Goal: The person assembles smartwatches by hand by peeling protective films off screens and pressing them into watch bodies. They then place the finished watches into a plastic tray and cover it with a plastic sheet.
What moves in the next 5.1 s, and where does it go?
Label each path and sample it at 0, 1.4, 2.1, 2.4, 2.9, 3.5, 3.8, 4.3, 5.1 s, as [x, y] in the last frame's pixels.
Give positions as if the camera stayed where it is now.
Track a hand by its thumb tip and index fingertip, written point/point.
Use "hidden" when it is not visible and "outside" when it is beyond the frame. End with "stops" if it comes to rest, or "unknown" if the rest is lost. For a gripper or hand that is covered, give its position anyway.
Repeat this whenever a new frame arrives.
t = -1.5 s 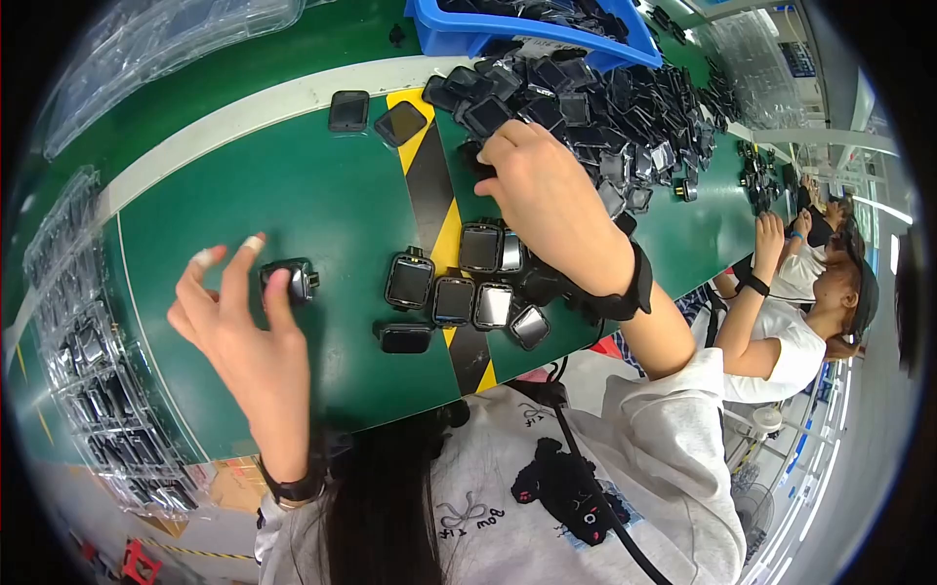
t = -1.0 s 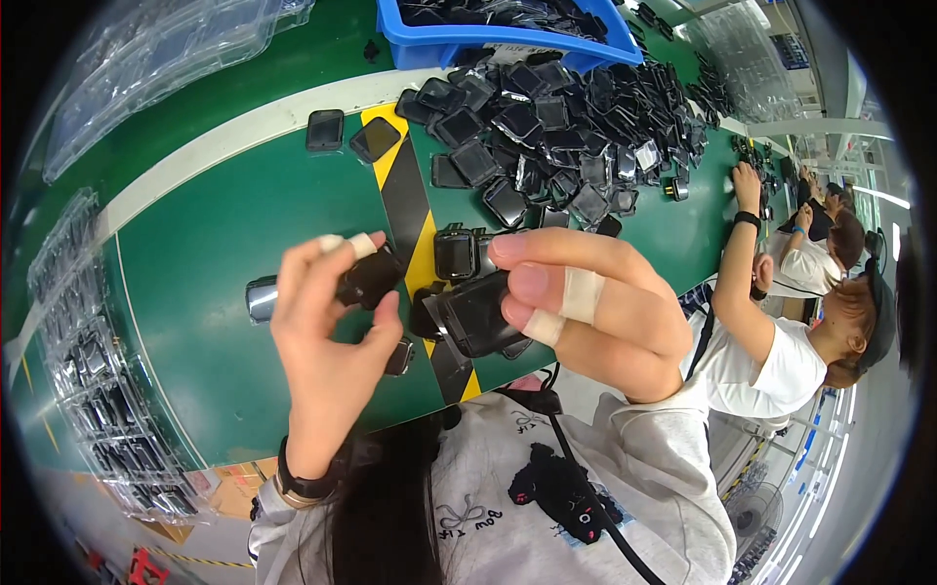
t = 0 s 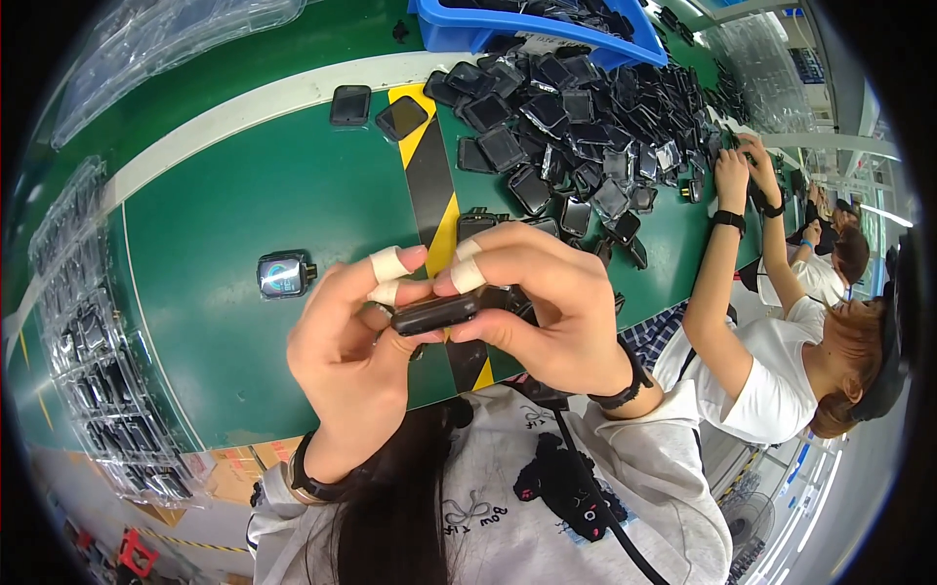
black smartwatch body: [284, 273] [284, 273] [233, 261] [217, 257] stops
black smartwatch body: [436, 313] [421, 328] [339, 267] [311, 259] [260, 254] stops
black smartwatch body: [408, 338] [408, 338] [408, 338] [408, 338] [410, 303] [346, 272] [357, 274] stops
black smartwatch body: [453, 297] [453, 297] [453, 297] [453, 297] [453, 297] [446, 286] [447, 290] [479, 268] [446, 264]
black watch screen: [436, 314] [417, 330] hidden hidden hidden hidden hidden hidden hidden
black watch screen: hidden hidden [508, 147] [497, 148] [524, 300] [544, 286] [525, 316] [492, 280] [535, 361]
left hand: [434, 313]/[418, 263] [427, 344]/[384, 320] [338, 282]/[319, 244] [291, 284]/[297, 232] [417, 343]/[400, 269] [432, 311]/[435, 256] [474, 310]/[451, 233] [471, 323]/[473, 225] [442, 299]/[416, 215]
right hand: [450, 333]/[458, 278] [423, 335]/[427, 310] [493, 237]/[509, 204] [502, 155]/[512, 132] [533, 294]/[547, 262] [539, 298]/[556, 266] [524, 326]/[547, 287] [503, 294]/[520, 255] [532, 375]/[570, 362]

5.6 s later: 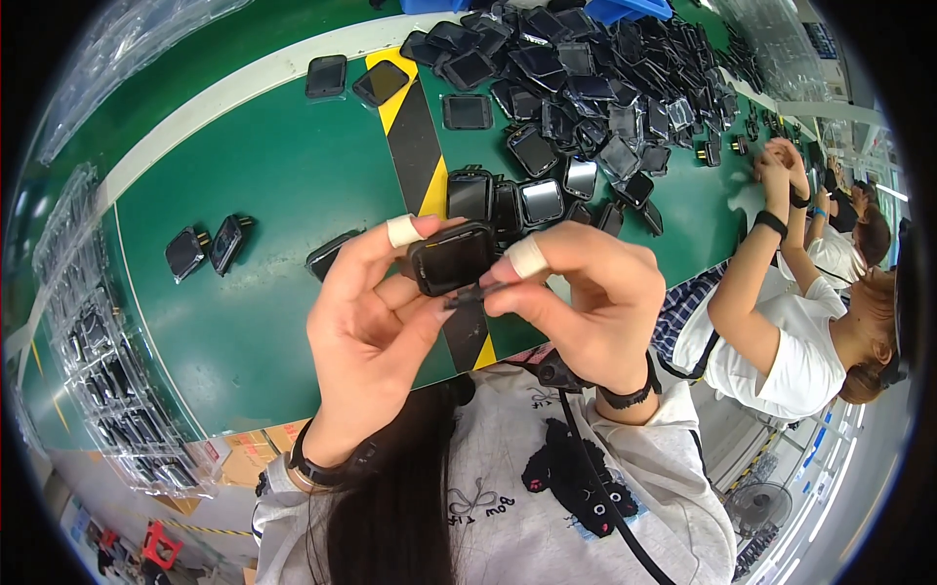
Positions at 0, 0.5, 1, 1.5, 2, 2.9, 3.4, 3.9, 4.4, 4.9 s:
black smartwatch body: [452, 257] [442, 274] [449, 317] [354, 260] [332, 256] stops
black smartwatch body: [470, 196] [470, 196] [470, 196] [470, 196] [475, 198] [474, 254] [479, 263] [477, 273] [502, 287] [471, 257]
black watch screen: [473, 294] [445, 281] [450, 318] hidden hidden hidden hidden hidden hidden hidden
black watch screen: [467, 111] [467, 111] [467, 111] [467, 111] [454, 121] [559, 279] [635, 238] [685, 263] [589, 320] [489, 299]
left hand: [440, 305]/[417, 213] [449, 314]/[424, 236] [449, 323]/[433, 303] [353, 253]/[343, 243] [465, 233]/[451, 182] [444, 298]/[439, 192] [450, 306]/[445, 194] [452, 308]/[442, 205] [461, 334]/[479, 282] [459, 309]/[462, 294]
right hand: [498, 301]/[508, 270] [468, 282]/[481, 243] [460, 337]/[481, 290] [484, 169]/[480, 132] [486, 151]/[478, 131] [567, 298]/[610, 305] [622, 250]/[662, 193] [685, 245]/[728, 181] [616, 313]/[633, 300] [557, 348]/[556, 322]

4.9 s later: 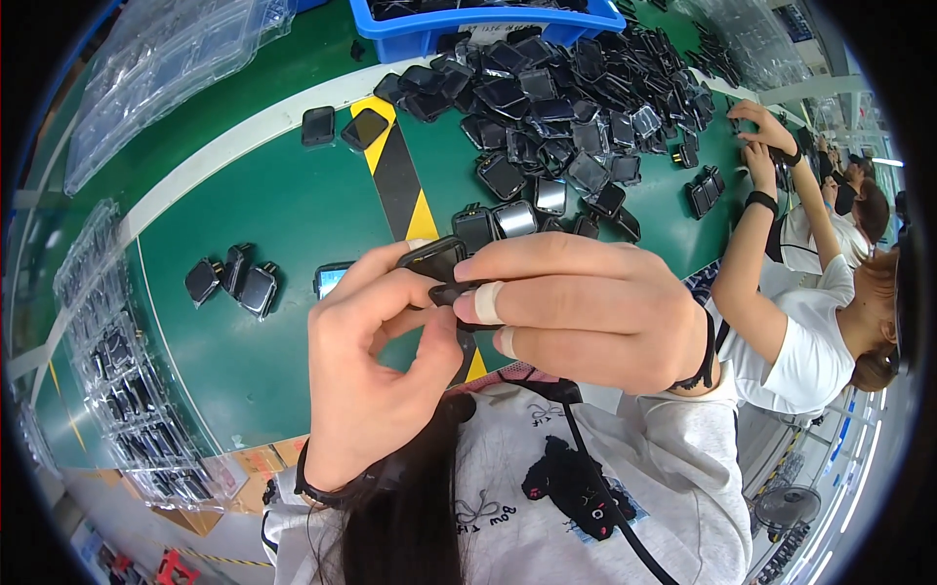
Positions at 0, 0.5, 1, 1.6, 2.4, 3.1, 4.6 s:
black smartwatch body: [433, 259] [418, 257] [413, 253] [414, 263] [415, 281] [406, 284] [324, 252]
black smartwatch body: [473, 228] [473, 228] [473, 228] [473, 228] [473, 228] [473, 228] [419, 271]
black watch screen: [457, 298] [446, 299] [442, 296] [426, 278] [423, 286] [408, 288] hidden
left hand: [440, 315]/[441, 301] [419, 313]/[423, 299] [402, 308]/[424, 286] [430, 316]/[411, 219] [444, 303]/[417, 246] [395, 292]/[390, 289] [422, 313]/[399, 235]
right hand: [532, 345]/[522, 317] [513, 335]/[503, 308] [504, 332]/[499, 309] [463, 276]/[456, 238] [455, 303]/[451, 263] [424, 317]/[427, 265] [569, 261]/[575, 175]

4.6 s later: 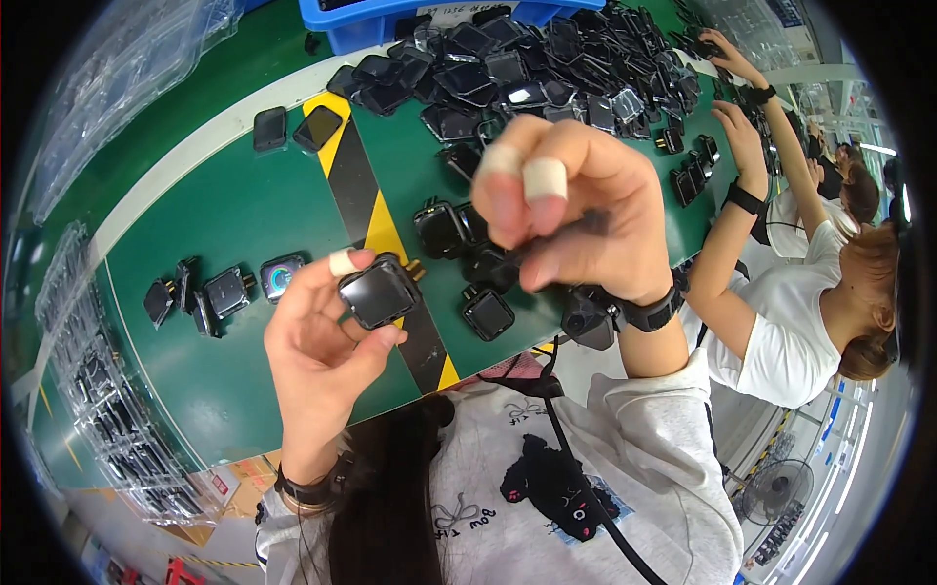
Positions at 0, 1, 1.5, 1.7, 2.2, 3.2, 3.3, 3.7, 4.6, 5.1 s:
black smartwatch body: [283, 275] [283, 275] [283, 275] [283, 275] [241, 266] [242, 274] stops
black smartwatch body: [379, 291] [380, 305] [394, 332] [391, 321] [338, 278] [285, 294] [280, 296] [261, 302] stops
black smartwatch body: [441, 228] [441, 228] [441, 228] [441, 228] [441, 228] [351, 266] [356, 271] [368, 257] [352, 263] [388, 265]
black watch screen: [549, 249] [398, 304] [404, 329] [400, 319] hidden hidden hidden hidden hidden hidden
black watch screen: hidden hidden hidden hidden [390, 90] [467, 241] [464, 238] [427, 238] [452, 309] [400, 279]
left hand: [387, 329]/[359, 252] [412, 328]/[372, 250] [397, 321]/[381, 301] [399, 322]/[382, 303] [337, 273]/[331, 244] [411, 301]/[329, 213] [410, 306]/[340, 218] [389, 293]/[347, 210] [344, 272]/[329, 217] [413, 313]/[369, 217]
right hand: [531, 281]/[534, 195] [422, 299]/[404, 269] [416, 342]/[419, 300] [415, 335]/[413, 292] [405, 94]/[386, 75] [496, 252]/[536, 243] [483, 265]/[521, 253] [490, 253]/[491, 237] [476, 321]/[497, 319] [445, 266]/[427, 230]

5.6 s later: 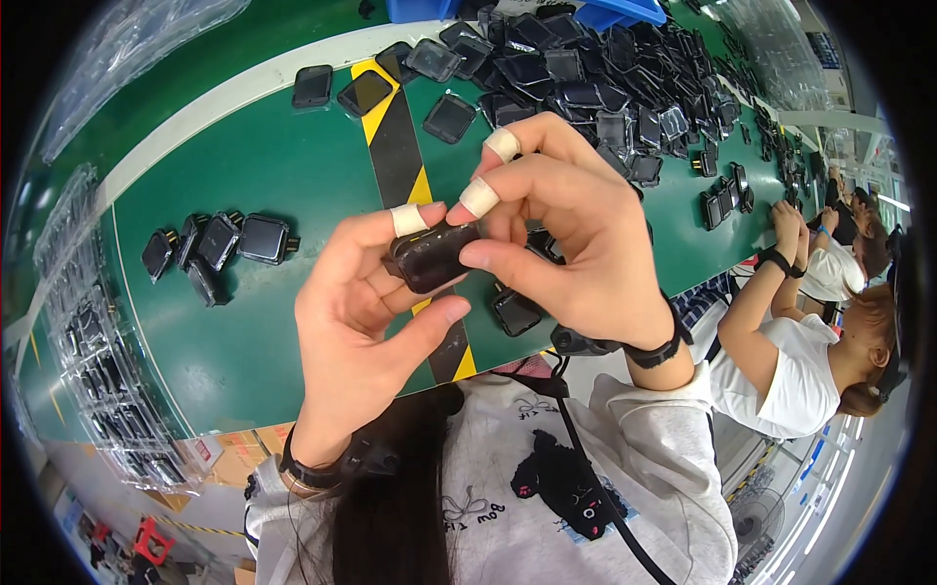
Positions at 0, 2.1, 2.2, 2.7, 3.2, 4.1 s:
black smartwatch body: [433, 256] [359, 253] stops
black smartwatch body: [517, 309] [444, 288] [441, 284] [460, 286] [461, 298] [474, 316]
black watch screen: hidden [569, 463] [569, 452] [559, 372] [639, 290] [708, 313]
left hand: [451, 304]/[422, 208] [450, 312]/[448, 239] [449, 311]/[447, 234] [422, 319]/[442, 243] [434, 321]/[447, 255] [443, 330]/[457, 258]
right hand: [479, 258]/[469, 216] [577, 478]/[628, 471] [578, 461]/[629, 458] [569, 385]/[599, 388] [677, 263]/[658, 180] [736, 261]/[761, 193]

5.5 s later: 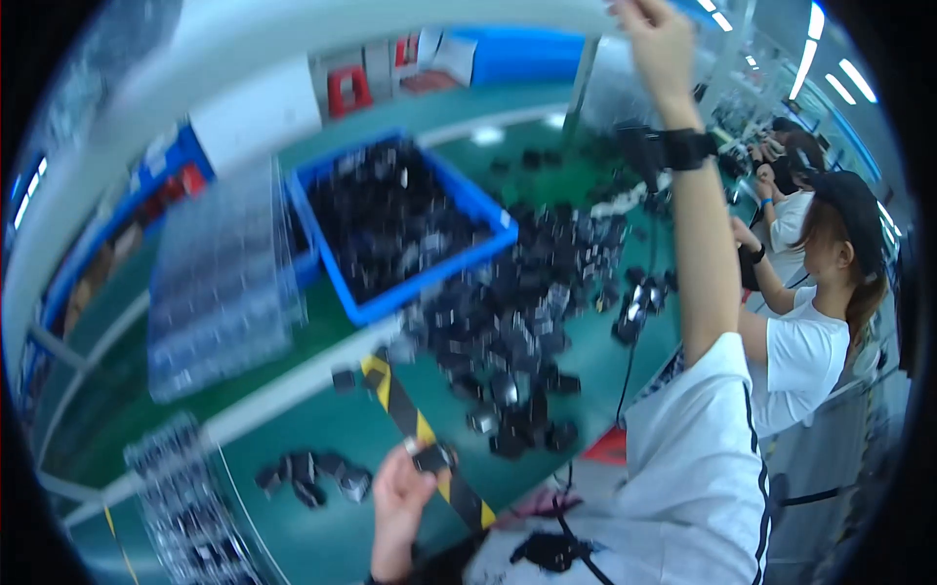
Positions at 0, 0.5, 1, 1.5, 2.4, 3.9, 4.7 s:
black smartwatch body: [430, 458] [427, 451] [417, 427] [426, 448] [438, 455] [389, 463] [389, 463]
black smartwatch body: [513, 443] [513, 443] [513, 443] hidden hidden [513, 446] [452, 469]
black watch screen: hidden [490, 339] [456, 430] [468, 459] [447, 456] hidden hidden
black watch screen: hidden hidden hidden hidden hidden [515, 358] [491, 428]
left hand: [438, 473]/[423, 436] [433, 470]/[412, 433] [433, 452]/[397, 410] [443, 470]/[409, 425] [462, 475]/[427, 429] [502, 466]/[503, 440] [481, 481]/[446, 449]
right hand: [622, 1]/outside [499, 331]/[490, 327] [470, 411]/[458, 397] [467, 429]/[457, 428] [458, 449]/[446, 428] [518, 377]/[499, 350] [512, 470]/[481, 379]

